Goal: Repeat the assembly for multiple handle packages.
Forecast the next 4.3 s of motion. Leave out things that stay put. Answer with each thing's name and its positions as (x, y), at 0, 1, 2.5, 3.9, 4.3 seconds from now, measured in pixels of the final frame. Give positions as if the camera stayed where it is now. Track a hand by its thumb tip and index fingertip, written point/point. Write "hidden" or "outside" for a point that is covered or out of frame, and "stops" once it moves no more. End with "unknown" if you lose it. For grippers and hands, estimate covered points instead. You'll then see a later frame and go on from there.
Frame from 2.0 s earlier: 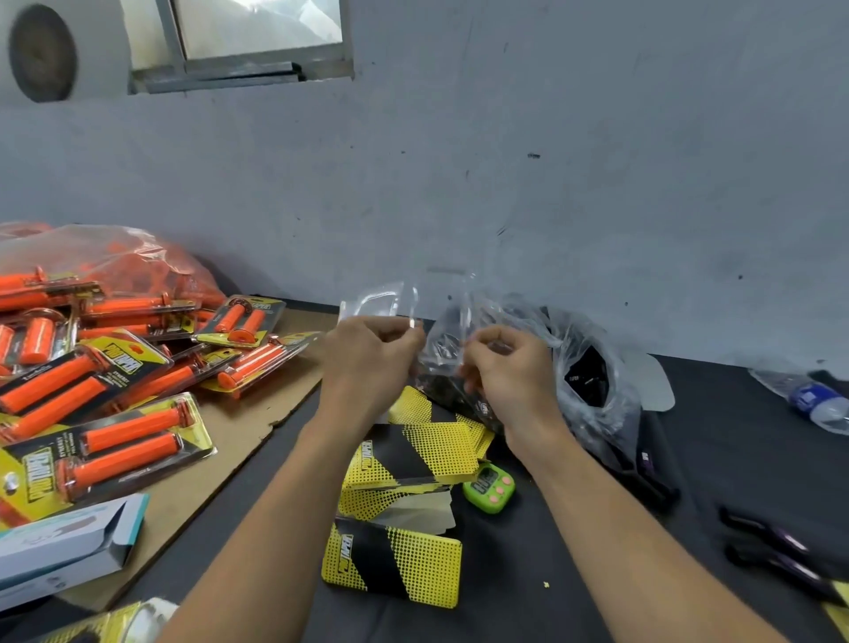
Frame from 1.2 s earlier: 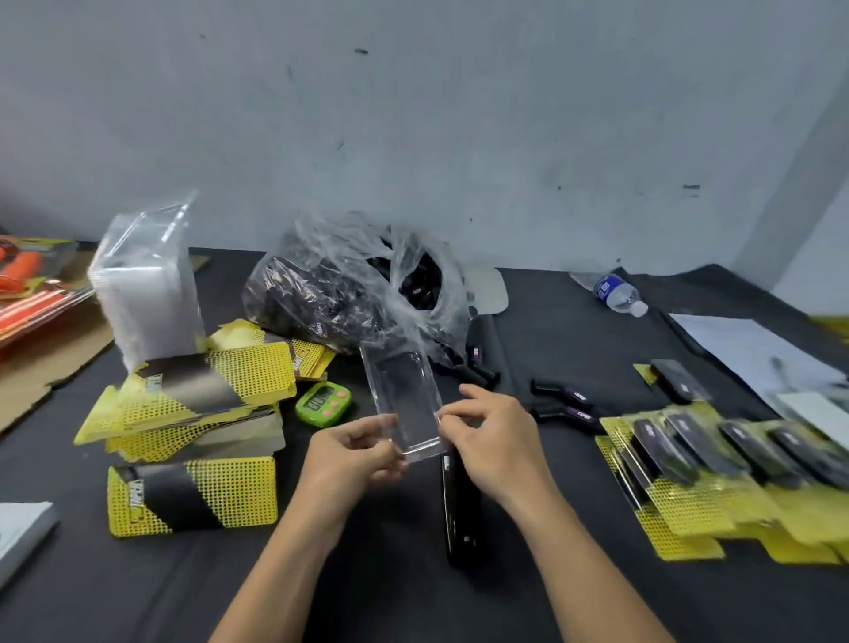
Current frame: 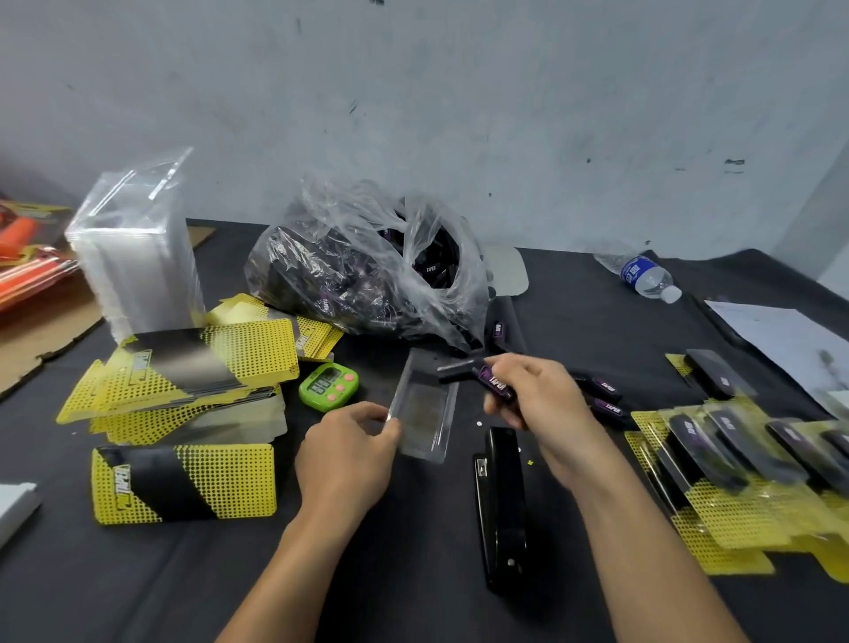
clear plastic blister shell: (426, 404) (405, 446) (392, 395) (405, 389) (408, 391)
black angled handle with purple label: (482, 375) (428, 421) (496, 354) (430, 382) (422, 388)
left hand: (392, 412)/(390, 412) (400, 424)/(405, 399) (368, 374)/(403, 367) (414, 405)/(425, 364) (407, 399)/(427, 372)
right hand: (496, 366)/(475, 375) (420, 431)/(419, 413) (495, 341)/(483, 326) (416, 378)/(446, 384) (419, 371)/(446, 395)

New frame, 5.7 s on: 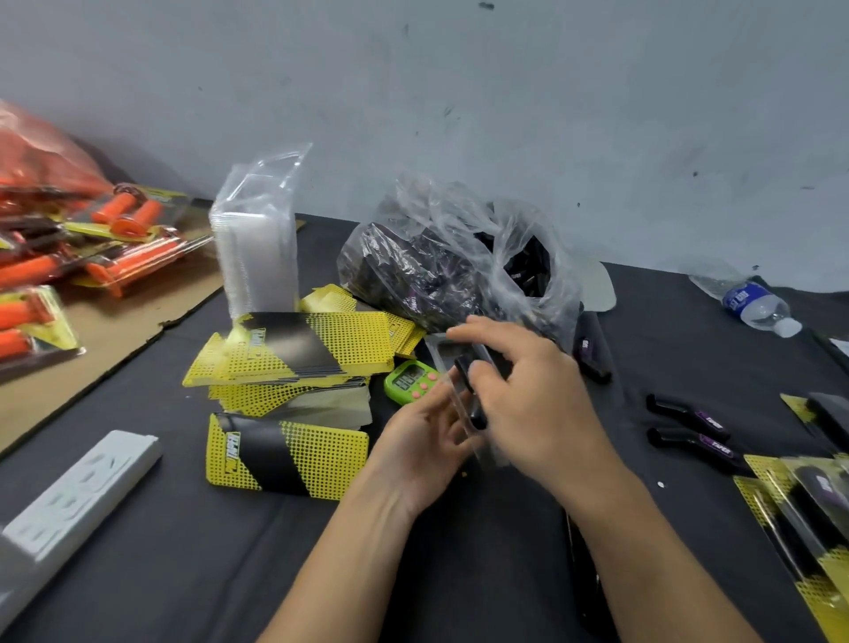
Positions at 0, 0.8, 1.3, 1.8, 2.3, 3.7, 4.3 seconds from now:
clear plastic blister shell: (463, 391) (471, 391) (477, 390) (479, 407) (487, 411) (461, 378) (478, 369)
black angled handle with purple label: (470, 387) (473, 391) (475, 393) (477, 404) (486, 407) (456, 375) (481, 365)
yellow and black backing card: (312, 343) (291, 344) (567, 411) (658, 423) (655, 432) (518, 499) (518, 447)
right hand: (479, 361)/(446, 325) (387, 340)/(352, 327) (605, 421)/(572, 405) (683, 414)/(600, 417) (681, 418)/(597, 420) (508, 559)/(529, 444) (486, 495)/(548, 413)

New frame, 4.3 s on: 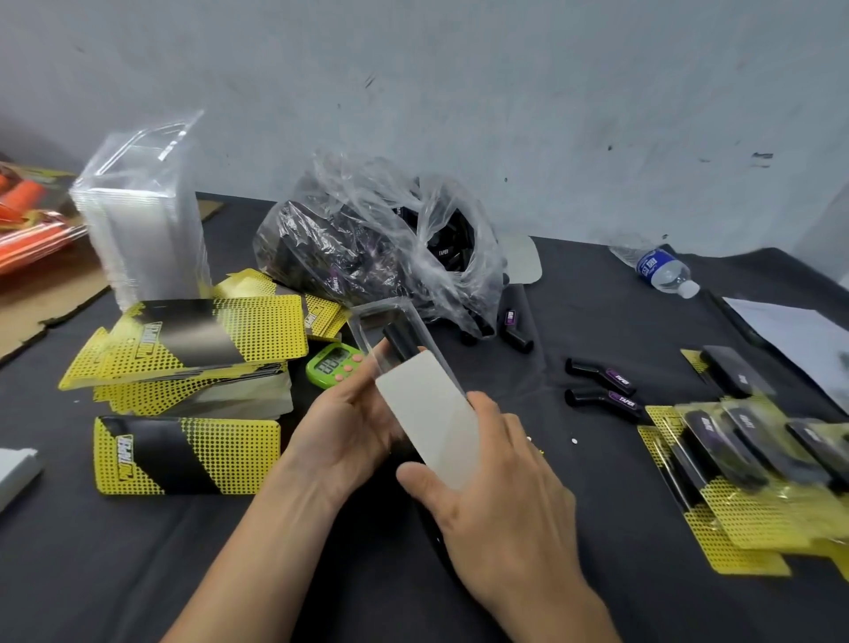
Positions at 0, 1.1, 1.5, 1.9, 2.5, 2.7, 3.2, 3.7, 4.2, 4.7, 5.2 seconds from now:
clear plastic blister shell: (398, 345) (435, 337) (455, 325) (463, 337) (452, 339) (449, 337) (451, 343) (453, 344) (459, 343) (499, 368) (502, 377)
black angled handle with purple label: (401, 341) (435, 333) (458, 326) (457, 334) (456, 345) (453, 345) (453, 349) (451, 351) (459, 350) (492, 378) (495, 386)
yellow and black backing card: (431, 418) (459, 423) (476, 424) (483, 423) (467, 434) (467, 434) (468, 436) (467, 441) (471, 441) (483, 490) (491, 498)
left hand: (384, 354)/(412, 338) (424, 382)/(420, 347) (431, 364)/(444, 353) (438, 379)/(443, 346) (444, 397)/(438, 382) (433, 396)/(438, 384) (426, 402)/(427, 381) (430, 403)/(407, 333) (434, 398)/(432, 387) (458, 418)/(457, 428) (463, 416)/(459, 437)
right hand: (394, 468)/(463, 382) (444, 415)/(463, 432) (471, 407)/(451, 426) (479, 408)/(459, 414) (480, 413)/(466, 442) (480, 416)/(468, 444) (480, 410)/(494, 443) (469, 419)/(488, 447) (474, 422)/(476, 440) (477, 380)/(488, 399) (472, 386)/(501, 410)

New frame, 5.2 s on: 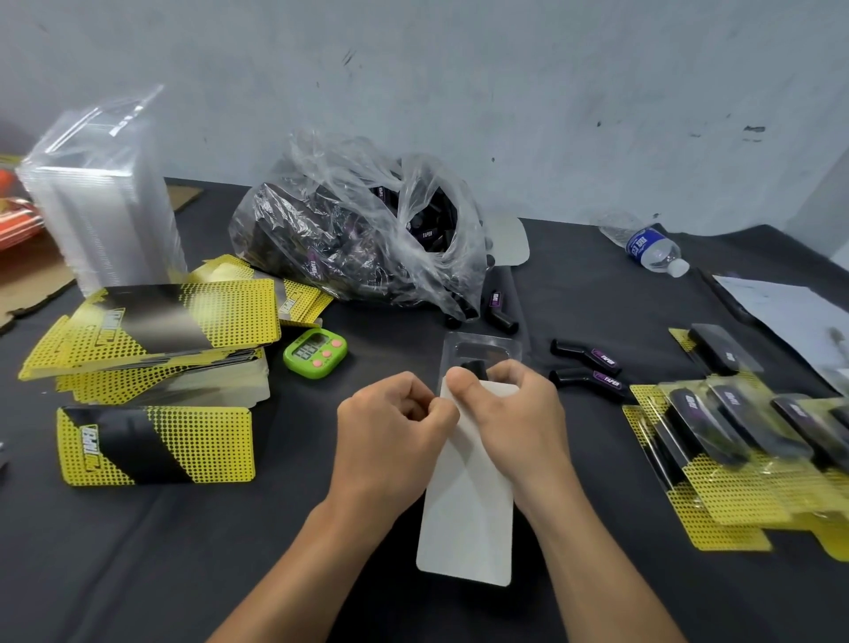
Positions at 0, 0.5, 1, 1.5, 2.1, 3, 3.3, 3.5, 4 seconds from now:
clear plastic blister shell: (480, 358) (509, 360) (484, 341) (486, 339) (477, 336) (412, 363) (422, 368) (462, 345) (433, 361)
black angled handle with purple label: (474, 367) (475, 358) (476, 348) (479, 341) hidden hidden hidden (456, 331) (428, 351)
yellow and black backing card: (470, 480) (485, 472) (457, 444) (469, 434) (463, 418) (414, 363) (431, 369) (466, 348) (434, 366)
left hand: (440, 399)/(436, 419) (462, 419)/(481, 402) (436, 409)/(465, 376) (429, 414)/(445, 369) (459, 416)/(455, 347) (412, 372)/(394, 392) (444, 372)/(440, 368) (411, 356)/(390, 332) (410, 368)/(433, 364)
right hand: (450, 368)/(481, 392) (476, 360)/(493, 392) (455, 407)/(469, 367) (469, 412)/(473, 371) (466, 391)/(472, 376) (407, 440)/(419, 372) (477, 392)/(453, 374) (503, 384)/(490, 360) (467, 395)/(463, 392)

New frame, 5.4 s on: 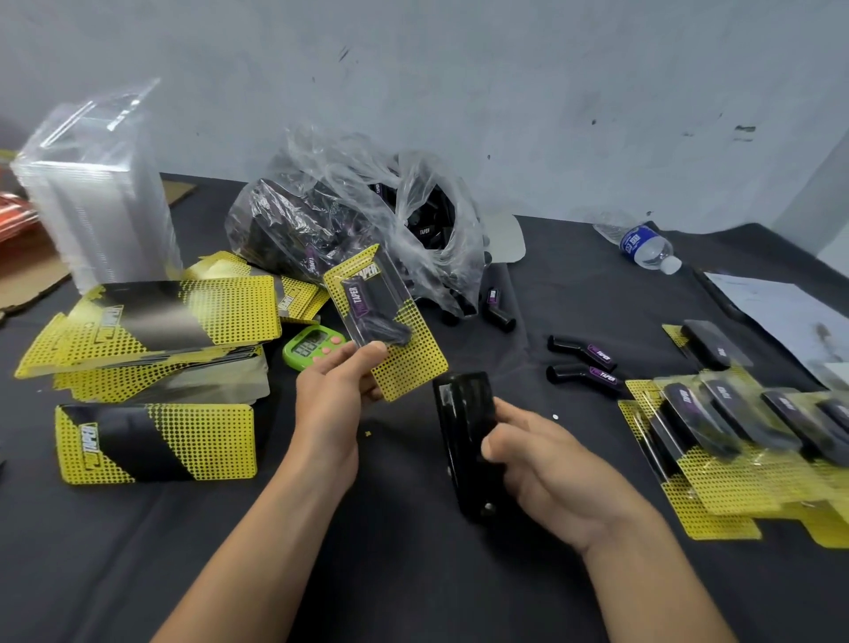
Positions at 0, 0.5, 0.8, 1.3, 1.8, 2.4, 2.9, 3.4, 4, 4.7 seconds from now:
clear plastic blister shell: (383, 320) (405, 318) (426, 326) (423, 327) (423, 327) (436, 334) (436, 328) (387, 329) (476, 346) (473, 356)
black angled handle with purple label: (371, 317) (393, 314) (416, 326) (413, 326) (414, 326) (425, 323) (428, 321) (378, 318) (469, 332) (462, 356)
yellow and black backing card: (386, 322) (406, 322) (428, 330) (424, 331) (424, 331) (438, 338) (437, 332) (391, 336) (474, 351) (470, 359)
black stapler: (470, 444) (454, 457) (448, 455) (451, 454) (451, 455) (458, 456) (467, 474) (470, 474) (458, 488) (458, 488)
left hand: (381, 347)/(377, 343) (393, 345)/(397, 335) (418, 356)/(426, 339) (417, 356)/(423, 338) (418, 357)/(424, 338) (444, 362)/(458, 365) (462, 389)/(458, 367) (374, 340)/(392, 339) (452, 380)/(453, 355) (440, 411)/(451, 391)
right hand: (484, 464)/(445, 421) (460, 471)/(426, 419) (448, 458)/(425, 418) (446, 453)/(427, 416) (447, 451)/(429, 419) (452, 450)/(433, 412) (454, 447)/(432, 402) (462, 475)/(436, 434) (485, 385)/(476, 387) (473, 408)/(463, 387)

